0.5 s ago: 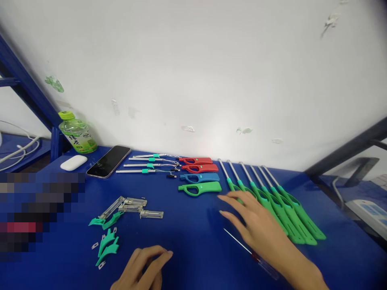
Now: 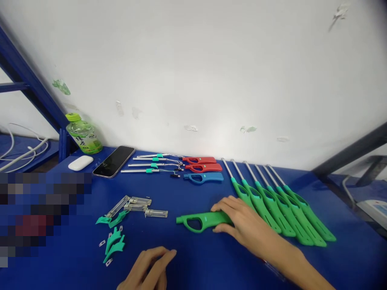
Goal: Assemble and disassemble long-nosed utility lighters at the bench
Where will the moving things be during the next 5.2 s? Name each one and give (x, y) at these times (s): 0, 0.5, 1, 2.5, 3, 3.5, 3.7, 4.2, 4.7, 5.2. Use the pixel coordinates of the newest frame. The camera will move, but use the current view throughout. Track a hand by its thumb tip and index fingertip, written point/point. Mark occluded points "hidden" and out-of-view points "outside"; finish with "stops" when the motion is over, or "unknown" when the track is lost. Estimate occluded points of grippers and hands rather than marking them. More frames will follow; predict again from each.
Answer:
green lighter casing cover half: (206, 220) (208, 226) (214, 215) (215, 208) stops
green lighter casing base half: hidden (208, 233) (203, 243) hidden hidden (221, 278) stops
metal nozzle tube with teal collar and wires: (151, 171) (151, 171) (151, 171) (151, 170) (155, 223) (180, 289) (177, 274) (174, 271) (174, 268) (175, 271)
right hand: (214, 225)/(211, 211) (219, 231)/(216, 221) (220, 224)/(218, 215) unknown

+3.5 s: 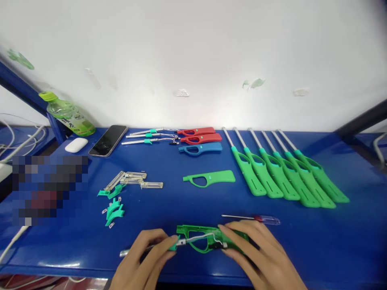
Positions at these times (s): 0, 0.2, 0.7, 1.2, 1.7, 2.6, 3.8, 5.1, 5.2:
metal nozzle tube with teal collar and wires: (172, 245) (169, 234) (168, 231) (167, 229) (168, 231) (172, 230) (173, 233) (169, 230) (169, 230)
left hand: (158, 252)/(176, 235) (161, 245)/(174, 229) (149, 245)/(179, 229) (144, 243)/(180, 224) (151, 242)/(182, 227) (184, 233)/(198, 223) (187, 232)/(196, 234) (169, 235)/(183, 229) (168, 235)/(184, 230)
right hand: (230, 246)/(219, 227) (234, 248)/(220, 230) (230, 246)/(219, 229) (230, 245)/(219, 229) (229, 247)/(221, 229) (235, 241)/(226, 243) (230, 238)/(224, 240) stops

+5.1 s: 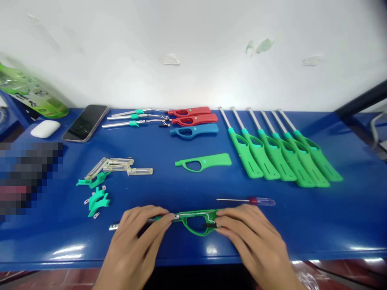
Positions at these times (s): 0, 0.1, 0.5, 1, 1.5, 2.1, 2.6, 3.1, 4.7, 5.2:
metal nozzle tube with teal collar and wires: (159, 219) (159, 219) (161, 219) (163, 218) (165, 220) (165, 220) (165, 220) (165, 221) (168, 216) (168, 216)
teal plastic trigger: (99, 180) (99, 180) (99, 180) (99, 180) (99, 180) (99, 180) (99, 180) (99, 180) hidden (200, 227)
left hand: (160, 224)/(175, 216) (158, 224)/(176, 218) (159, 223)/(177, 218) (172, 224)/(182, 219) (173, 224)/(192, 215) (179, 220)/(193, 214) (181, 219)/(193, 213) (176, 223)/(194, 217) unknown

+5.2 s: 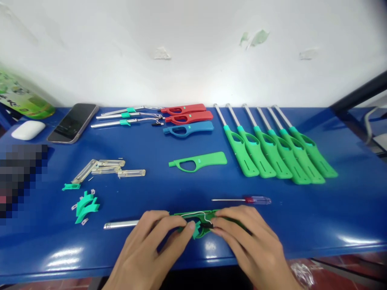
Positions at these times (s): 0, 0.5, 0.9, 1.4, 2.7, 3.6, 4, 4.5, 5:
metal nozzle tube with teal collar and wires: (159, 220) (159, 220) (159, 220) (159, 220) (162, 217) (164, 212) (164, 214) (163, 214) (161, 217)
teal plastic trigger: (195, 230) (195, 226) (196, 224) (190, 227) (203, 225) stops
left hand: (166, 237)/(195, 226) (168, 229)/(192, 226) (165, 230)/(189, 225) (160, 240)/(182, 222) (175, 222)/(197, 220) (177, 215)/(194, 218) (175, 216)/(193, 218) (172, 219)/(192, 221) (174, 222)/(192, 221)
right hand: (221, 227)/(212, 224) (223, 226)/(214, 225) (223, 224)/(214, 224) (222, 225)/(215, 225) (226, 227)/(216, 229) (225, 225)/(216, 226) (224, 226)/(216, 224) (229, 223)/(214, 214) (222, 215)/(208, 212)

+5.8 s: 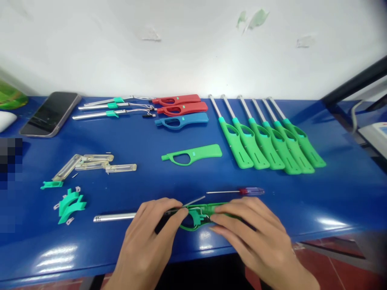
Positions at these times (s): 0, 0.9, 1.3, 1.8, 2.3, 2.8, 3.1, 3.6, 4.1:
left hand: (167, 216)/(186, 211) (185, 222)/(188, 216) (184, 222)/(188, 214) (179, 215)/(189, 214) (173, 219)/(190, 218) (169, 217)/(180, 204) (156, 219)/(169, 214) (152, 222)/(170, 215) (153, 217)/(165, 206)

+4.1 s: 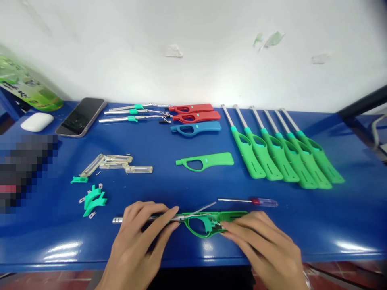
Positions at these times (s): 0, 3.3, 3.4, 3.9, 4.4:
clear plastic fuel tank: (140, 169) (140, 169) (140, 169) (138, 170) (200, 149)
tiny metal pin: (98, 172) (96, 183) (100, 183) (88, 178) (135, 170)
left hand: (167, 218)/(180, 208) (88, 187)/(95, 185) (93, 185)/(99, 186) (75, 183)/(84, 183) (130, 176)/(136, 169)
right hand: (232, 230)/(223, 228) (238, 235)/(225, 241) (221, 230)/(207, 234) (143, 174)/(144, 161) (199, 155)/(193, 151)

